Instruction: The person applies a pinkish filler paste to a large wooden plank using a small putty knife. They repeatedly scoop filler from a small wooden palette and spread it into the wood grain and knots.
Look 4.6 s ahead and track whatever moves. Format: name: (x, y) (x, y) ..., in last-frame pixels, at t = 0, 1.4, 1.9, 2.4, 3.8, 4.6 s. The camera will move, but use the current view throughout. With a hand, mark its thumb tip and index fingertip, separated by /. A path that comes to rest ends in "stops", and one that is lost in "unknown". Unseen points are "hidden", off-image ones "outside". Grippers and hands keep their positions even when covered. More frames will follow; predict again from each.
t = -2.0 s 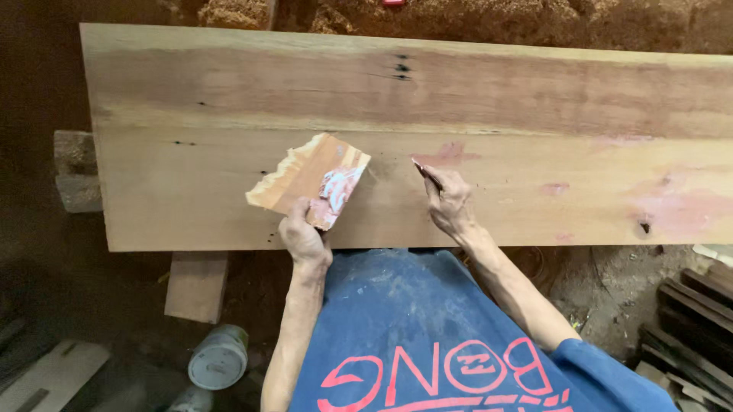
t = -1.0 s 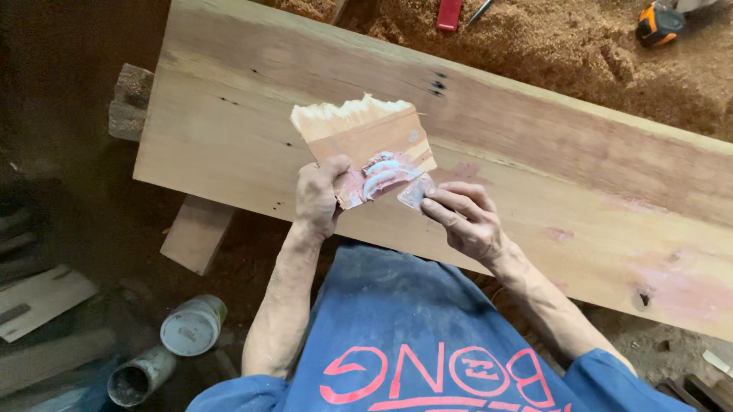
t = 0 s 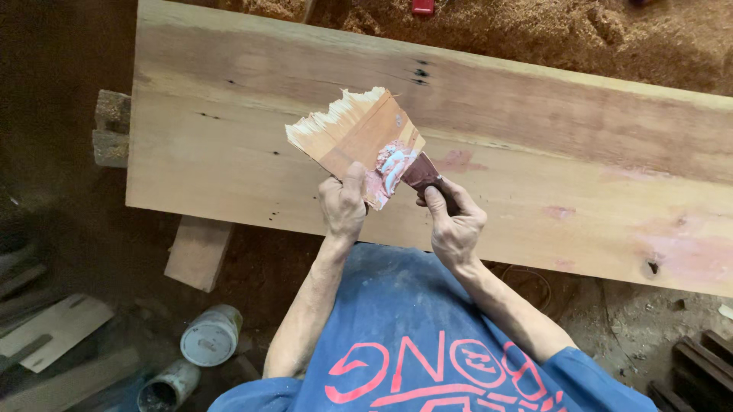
broken wooden palette with filler: (361, 145) (381, 157) (352, 147) (343, 153) (321, 154) (321, 162)
small flat putty scraper: (421, 174) (420, 190) (448, 194) (462, 168) (454, 156) (443, 154)
left hand: (356, 165)/(366, 187) (364, 164)/(369, 175) (333, 160)/(343, 171) (324, 170)/(333, 180) (307, 174)/(319, 181) (307, 182)/(318, 189)
right hand: (431, 192)/(433, 176) (437, 197)/(431, 190) (470, 201)/(461, 189) (458, 188)/(457, 173) (451, 178)/(452, 159) (453, 164)/(448, 149)

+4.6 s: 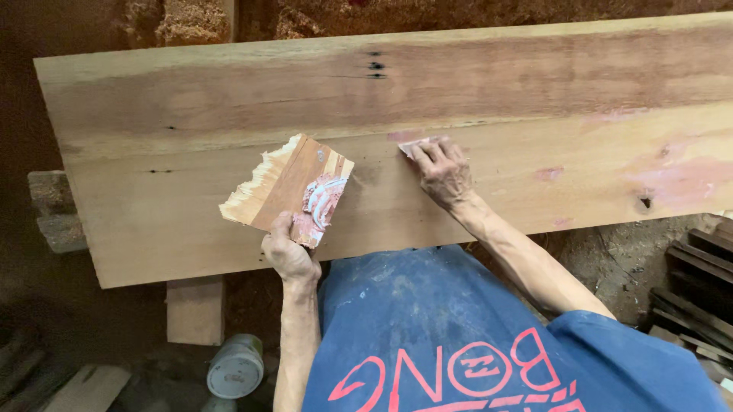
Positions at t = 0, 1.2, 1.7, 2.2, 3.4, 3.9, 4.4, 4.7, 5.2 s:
broken wooden palette with filler: (290, 189) (379, 195) (321, 190) (229, 199) (231, 207) (225, 210) (231, 202) (242, 197) (281, 206)
small flat putty scraper: (412, 148) (514, 139) (487, 119) (367, 135) (344, 148) (328, 154) (398, 117) (330, 142) (454, 142)
left hand: (281, 214)/(294, 218) (371, 220)/(382, 219) (314, 215)/(325, 214) (222, 222)/(235, 223) (225, 230)/(238, 230) (219, 232)/(232, 229) (225, 225)/(236, 222) (232, 224)/(244, 224) (272, 229)/(284, 233)
right hand: (424, 155)/(416, 141) (528, 145)/(521, 129) (485, 128)/(484, 134) (375, 154)/(369, 133) (347, 157)/(343, 139) (340, 160)/(332, 141) (399, 130)/(405, 117) (338, 150)/(332, 138) (456, 160)/(455, 139)

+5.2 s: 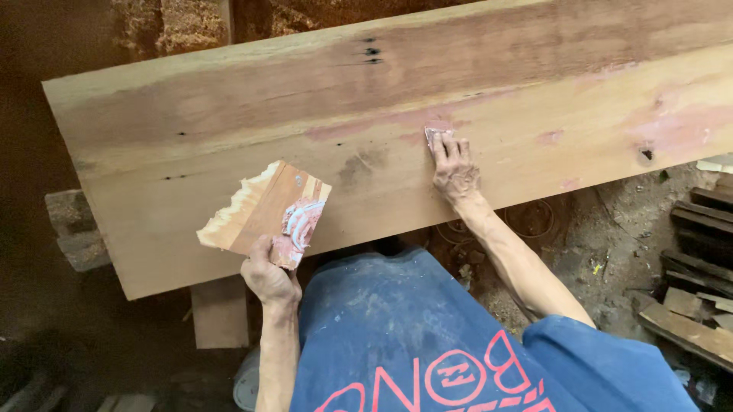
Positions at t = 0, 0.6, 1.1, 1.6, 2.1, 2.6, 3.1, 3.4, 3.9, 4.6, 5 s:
broken wooden palette with filler: (270, 214) (300, 224) (300, 228) (271, 224) (216, 250) (206, 247) (195, 256) (194, 262) (199, 271) (213, 261) (230, 263)
small flat putty scraper: (438, 137) (389, 158) (345, 247) (333, 240) (359, 151) (356, 157) (336, 169) (283, 192) (290, 189) (244, 278) (261, 280)
left hand: (263, 237)/(275, 240) (292, 241)/(305, 244) (286, 244)/(297, 249) (257, 243)/(268, 249) (206, 275)/(219, 272) (196, 272)/(207, 273) (187, 282)/(199, 272) (188, 286)/(200, 284) (193, 296)/(204, 295) (200, 282)/(210, 289) (217, 283)/(224, 301)
right hand: (441, 155)/(438, 134) (401, 170)/(392, 160) (366, 241)/(349, 244) (353, 234)/(337, 233) (362, 170)/(357, 153) (368, 165)/(357, 149) (344, 172)/(332, 159) (298, 209)/(283, 191) (299, 202)/(289, 184) (269, 272)/(243, 280) (282, 281)/(255, 286)

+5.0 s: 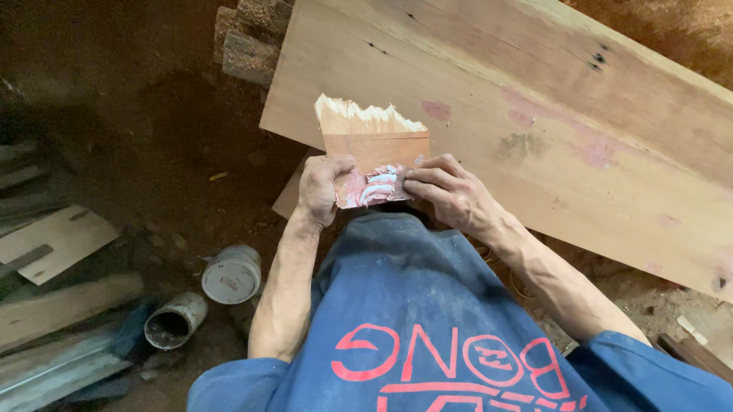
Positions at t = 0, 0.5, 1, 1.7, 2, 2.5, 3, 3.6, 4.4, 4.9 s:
broken wooden palette with filler: (373, 150) (319, 140) (315, 165) (334, 156) (353, 145) (382, 149) (352, 147) (349, 146) (317, 160) (291, 160)
small flat putty scraper: (408, 182) (441, 111) (425, 135) (459, 129) (478, 159) (489, 162) (433, 156) (430, 154) (416, 112) (373, 75)
left hand: (349, 161)/(345, 180) (295, 154)/(302, 164) (292, 179)/(305, 171) (313, 167)/(320, 173) (331, 160)/(345, 155) (361, 161)/(373, 156) (332, 165)/(342, 161) (329, 167)/(339, 160) (302, 179)/(306, 168) (276, 181)/(286, 174)
right hand: (422, 194)/(406, 183) (451, 125)/(448, 107) (432, 146)/(431, 130) (477, 139)/(467, 129) (480, 172)/(484, 155) (486, 175)/(489, 158) (430, 178)/(436, 158) (420, 171)/(427, 152) (422, 132)/(421, 113) (374, 101)/(373, 76)

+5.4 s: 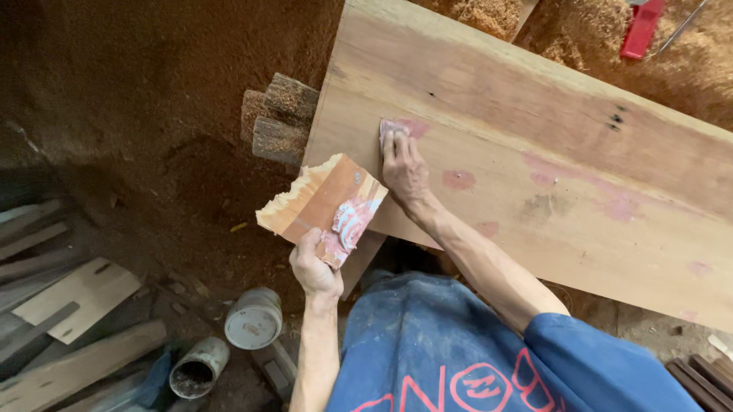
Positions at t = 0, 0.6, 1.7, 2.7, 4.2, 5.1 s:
broken wooden palette with filler: (326, 209) (303, 216) (407, 200) (367, 188) (337, 181) (304, 186)
small flat putty scraper: (393, 130) (374, 132) (480, 221) (498, 146) (447, 146) (384, 118)
left hand: (312, 232)/(318, 218) (288, 240)/(294, 224) (390, 217)/(400, 226) (354, 211)/(361, 208) (315, 203)/(325, 204) (288, 211)/(296, 203)
right hand: (391, 157)/(392, 134) (376, 156)/(372, 131) (498, 213)/(492, 216) (507, 154)/(508, 146) (451, 158)/(450, 140) (387, 145)/(386, 123)

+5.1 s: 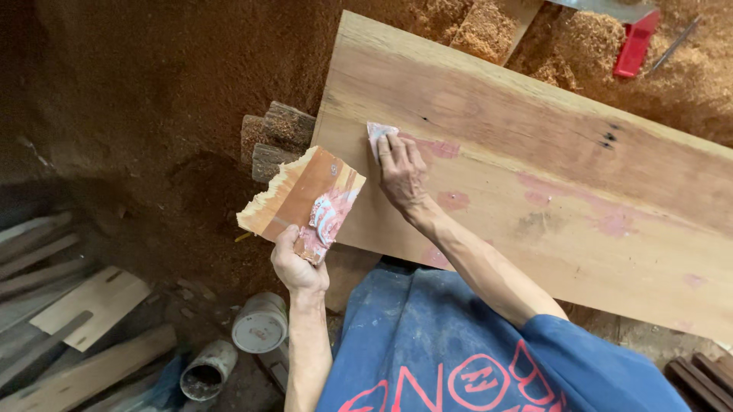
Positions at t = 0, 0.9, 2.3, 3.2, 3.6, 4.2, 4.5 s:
broken wooden palette with filler: (305, 204) (303, 252) (385, 233) (397, 256) (386, 264) (335, 237) (336, 226)
small flat putty scraper: (380, 135) (380, 136) (502, 173) (476, 161) (466, 159) (416, 125) (419, 125)
left hand: (290, 228)/(297, 220) (293, 280)/(298, 268) (371, 260)/(378, 245) (385, 285)/(389, 270) (378, 291)/(377, 273) (325, 262)/(333, 255) (326, 250)/(334, 244)
right hand: (384, 161)/(382, 140) (404, 136)/(381, 138) (497, 196)/(503, 175) (500, 168)/(481, 161) (472, 169)/(465, 158) (419, 153)/(419, 131) (428, 150)/(420, 133)

